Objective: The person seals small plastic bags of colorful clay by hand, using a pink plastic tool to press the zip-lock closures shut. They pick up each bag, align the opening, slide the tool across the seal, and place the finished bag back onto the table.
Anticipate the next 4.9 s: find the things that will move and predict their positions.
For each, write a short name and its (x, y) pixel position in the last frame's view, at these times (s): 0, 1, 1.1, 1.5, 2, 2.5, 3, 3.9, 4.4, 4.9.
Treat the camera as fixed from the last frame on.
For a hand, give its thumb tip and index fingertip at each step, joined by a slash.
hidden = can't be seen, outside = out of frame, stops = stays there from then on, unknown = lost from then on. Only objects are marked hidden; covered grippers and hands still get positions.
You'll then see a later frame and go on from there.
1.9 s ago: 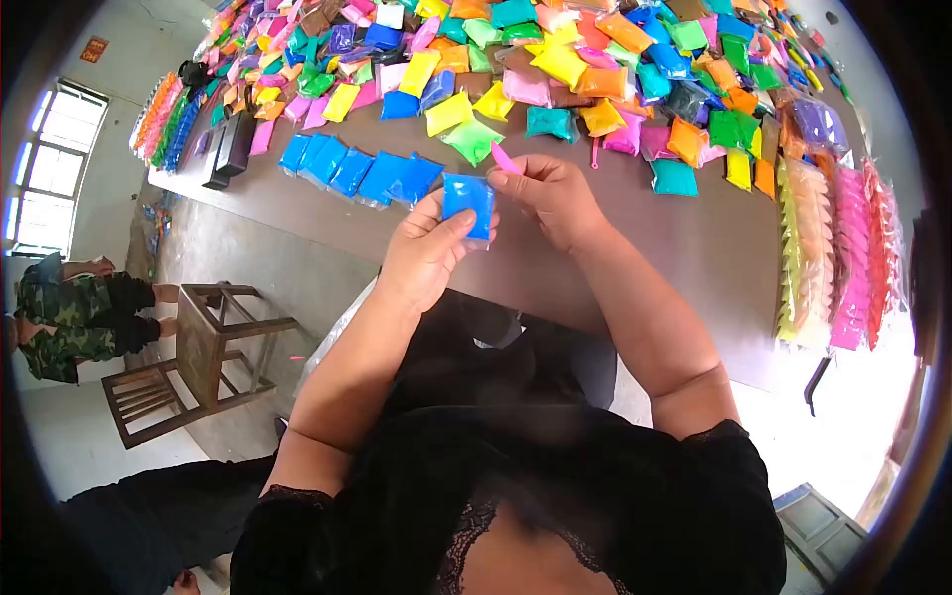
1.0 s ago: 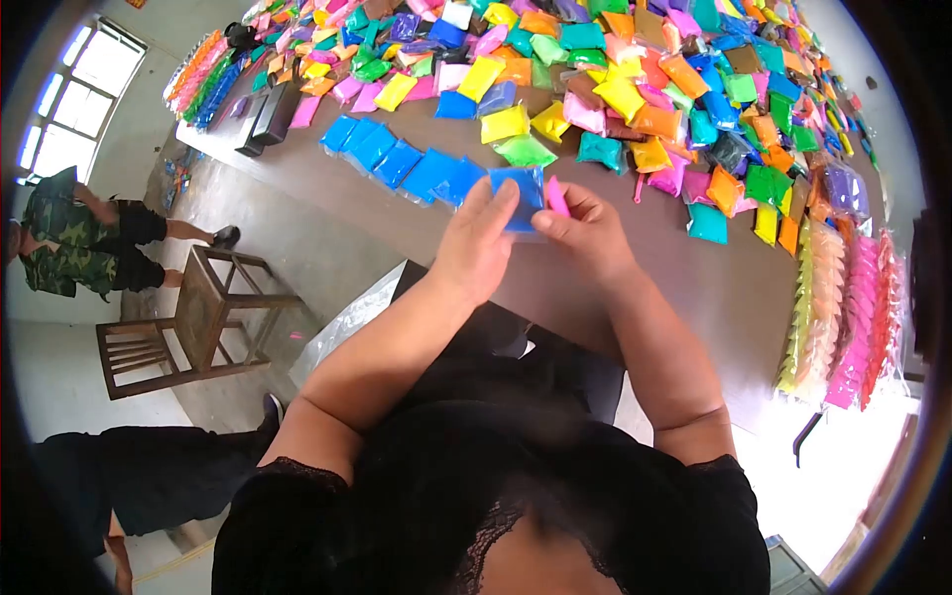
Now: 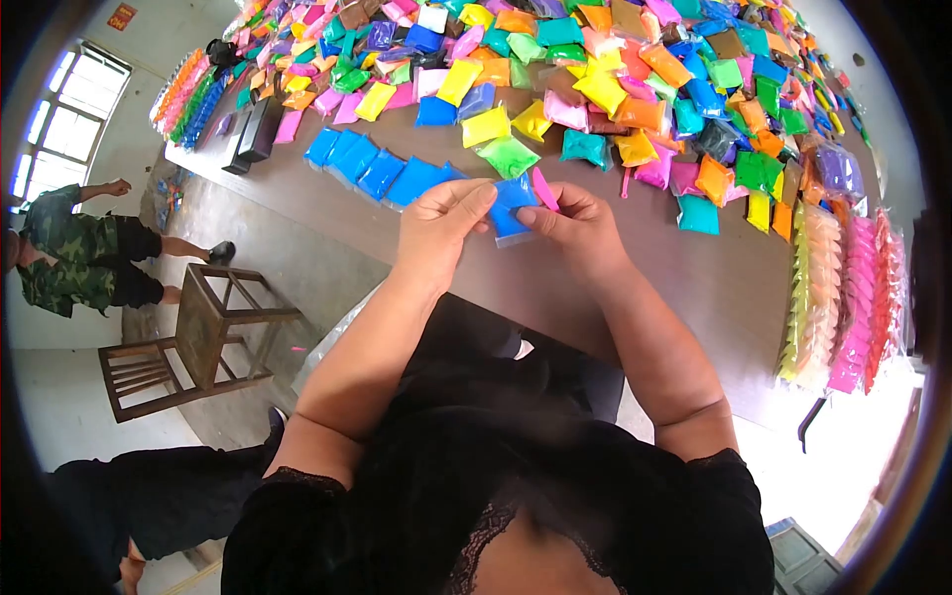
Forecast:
pink plastic sealing tool: (543, 190) (547, 186) (538, 178) (537, 196) (583, 156) (576, 161) stops
blue clay bag: (512, 208) (516, 206) (511, 210) (491, 198) (503, 219) (493, 206) (493, 206) (493, 206) (493, 206) (485, 195)
left hand: (486, 190)/(492, 185) (504, 202)/(516, 189) (509, 203)/(524, 193) (492, 189)/(503, 170) (506, 254)/(493, 191) (505, 244)/(476, 183) (375, 174)/(373, 148) (384, 183)/(375, 148) (425, 212)/(412, 166) (457, 206)/(447, 160)
right hand: (524, 215)/(522, 201) (532, 196)/(519, 197) (534, 186)/(520, 198) (522, 209)/(522, 221) (572, 163)/(559, 185) (565, 169)/(555, 189) stops

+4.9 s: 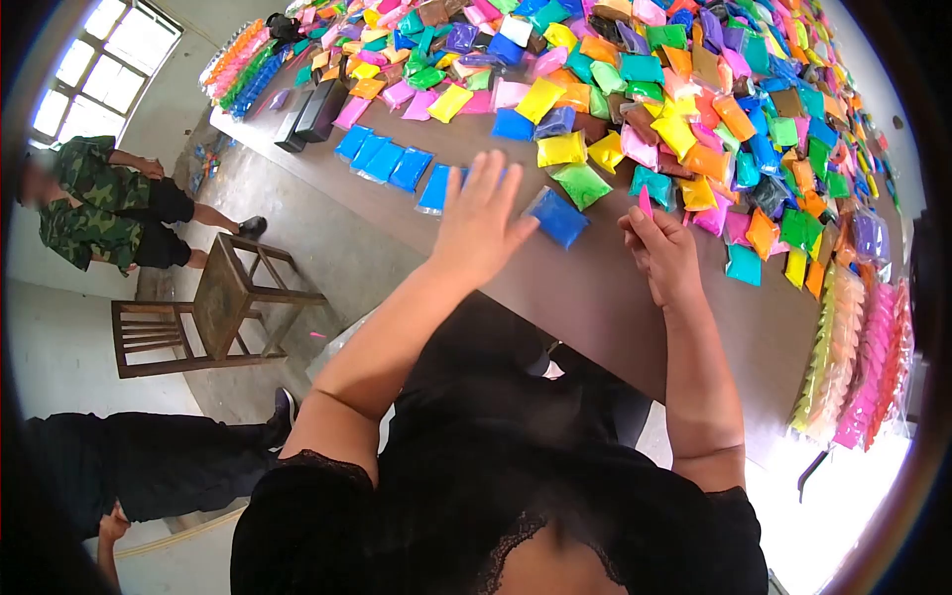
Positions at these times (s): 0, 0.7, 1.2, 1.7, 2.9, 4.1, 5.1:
pink plastic sealing tool: (644, 204) (645, 202) (646, 202) (653, 202) (644, 202) (666, 187) (617, 240)
blue clay bag: (556, 217) (528, 212) (509, 209) stops
blue clay bag: (513, 125) (513, 125) (513, 125) (513, 125) (589, 227) (585, 262) (586, 257)
blue clay bag: (498, 193) (480, 176) stops
left hand: (527, 224)/(525, 177) (547, 232)/(533, 177) (375, 143)/(369, 121) (422, 134)/(421, 108) (614, 234)/(609, 218) (601, 289)/(604, 231) (582, 298)/(593, 262)
right hand: (635, 208)/(621, 223) (634, 209)/(620, 224) (635, 206)/(623, 223) (633, 207)/(621, 224) (625, 218)/(619, 216) (667, 195)/(649, 201) (624, 254)/(628, 248)

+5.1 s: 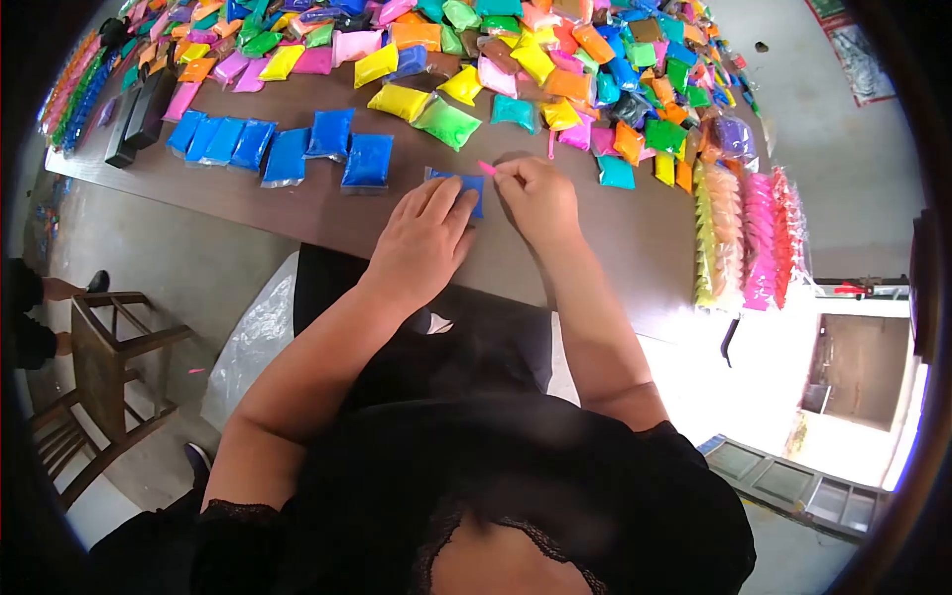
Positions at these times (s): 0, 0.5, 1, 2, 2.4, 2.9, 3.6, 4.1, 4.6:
pink plastic sealing tool: (489, 170) (525, 155) (494, 172) (482, 208) (498, 191) (489, 192) (480, 204) (490, 193) (504, 185)
blue clay bag: (458, 193) (466, 200) (468, 197) (468, 208) stops
left hand: (468, 234)/(473, 195) (457, 202)/(456, 172) (466, 232)/(474, 203) (475, 223)/(471, 196) (473, 219)/(467, 199) (472, 220)/(466, 203) stops
right hand: (499, 181)/(502, 175) (528, 167)/(529, 162) (510, 180)/(512, 174) (494, 221)/(498, 214) (506, 211)/(512, 210) (496, 209)/(504, 207) (496, 213)/(501, 211) (503, 208)/(508, 208) (511, 206)/(516, 208)

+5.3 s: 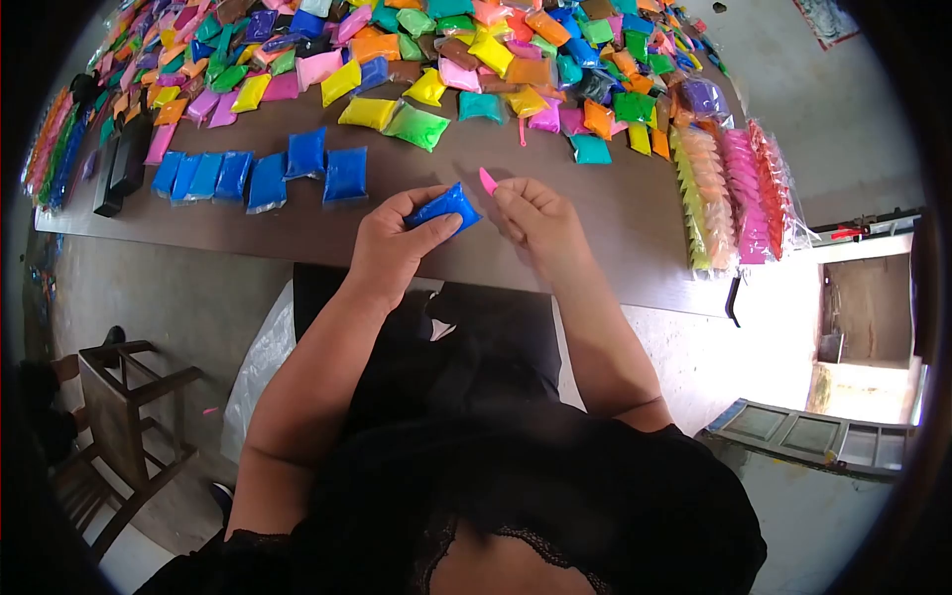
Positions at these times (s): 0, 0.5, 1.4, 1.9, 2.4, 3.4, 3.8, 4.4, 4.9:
pink plastic sealing tool: (488, 181) (468, 195) (517, 175) (513, 195) (551, 189) (465, 189) (443, 198) (483, 199) (423, 178)
blue clay bag: (445, 211) (446, 219) (461, 221) (458, 217) (425, 204) (433, 205) (429, 203) (419, 190) (415, 189)
left hand: (453, 216)/(447, 195) (460, 227)/(455, 203) (475, 242)/(471, 203) (468, 229)/(453, 192) (419, 195)/(440, 179) (445, 248)/(442, 210) (444, 246)/(442, 207) (421, 240)/(433, 219) (430, 236)/(433, 206)
right hand: (500, 191)/(490, 195) (494, 201)/(498, 200) (497, 200)/(491, 210) (494, 210)/(493, 222) (532, 198)/(525, 215) (481, 201)/(483, 194) (469, 198)/(471, 193) (497, 210)/(498, 206) (442, 175)/(445, 170)

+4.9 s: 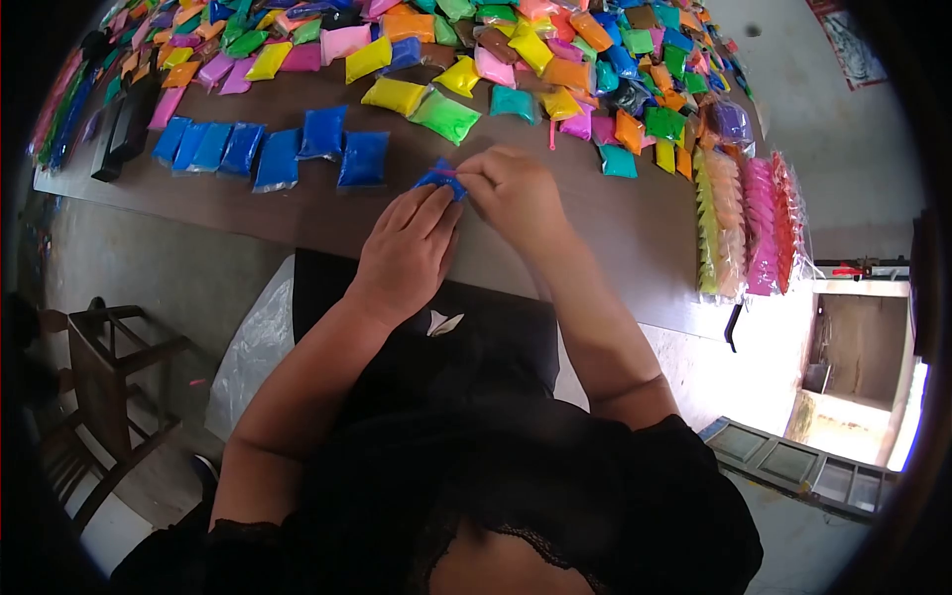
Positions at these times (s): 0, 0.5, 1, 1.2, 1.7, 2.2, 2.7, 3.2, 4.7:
pink plastic sealing tool: (449, 174) (496, 123) (513, 119) (507, 118) (510, 110) (514, 106) (482, 156) (460, 186) (470, 136)
blue clay bag: (440, 184) (445, 175) (465, 140) (457, 145) (448, 171) (454, 203) (446, 198) (446, 206) (449, 211)
left hand: (450, 236)/(458, 205) (445, 196)/(448, 158) (493, 156)/(473, 117) (478, 154)/(463, 128) (461, 179)/(466, 134) (478, 194)/(458, 171) (465, 236)/(465, 202) (458, 231)/(463, 199) (470, 237)/(462, 195)
right hand: (470, 173)/(473, 167) (477, 135)/(471, 121) (502, 138)/(490, 132) (496, 140)/(484, 135) (498, 126)/(484, 134) (503, 118)/(486, 117) (502, 152)/(498, 151) (482, 185)/(482, 183) (485, 148)/(487, 146)

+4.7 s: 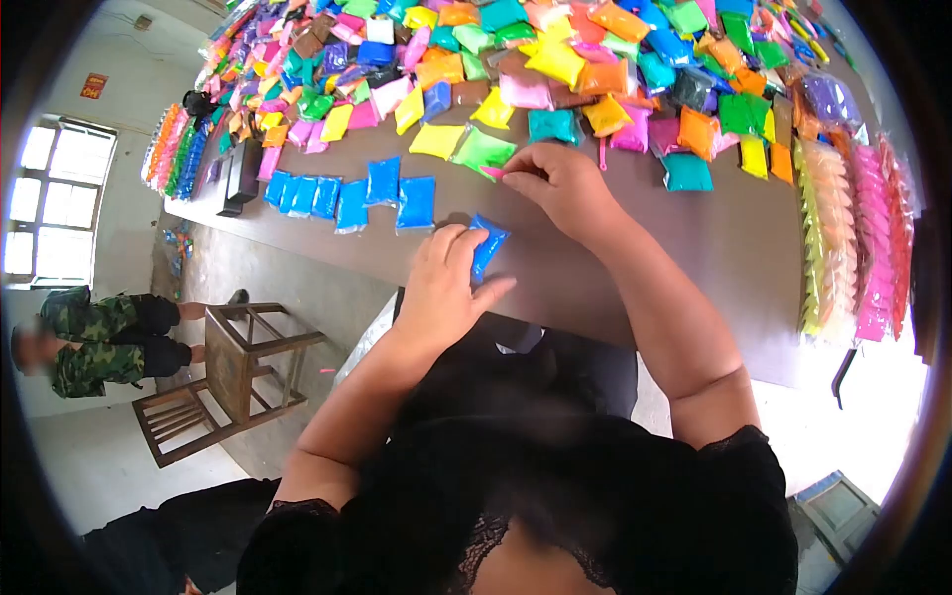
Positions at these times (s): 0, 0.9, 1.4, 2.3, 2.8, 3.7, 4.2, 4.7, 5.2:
pink plastic sealing tool: (494, 173) (513, 156) (511, 162) (509, 183) (491, 215) (509, 173) stops
blue clay bag: (482, 247) (457, 209) (479, 219) (498, 233) stops
left hand: (500, 272)/(482, 234) (480, 213)/(469, 185) (445, 202)/(473, 185) (499, 272)/(502, 237) (505, 276)/(503, 239) (441, 236)/(410, 176) (396, 228)/(373, 175) (319, 193)/(308, 172) (299, 199)/(279, 175)
right hand: (511, 183)/(515, 179) (502, 185)/(496, 183) (495, 190)/(492, 187) (521, 187)/(522, 184) (510, 209)/(505, 207) (522, 180)/(522, 171) stops

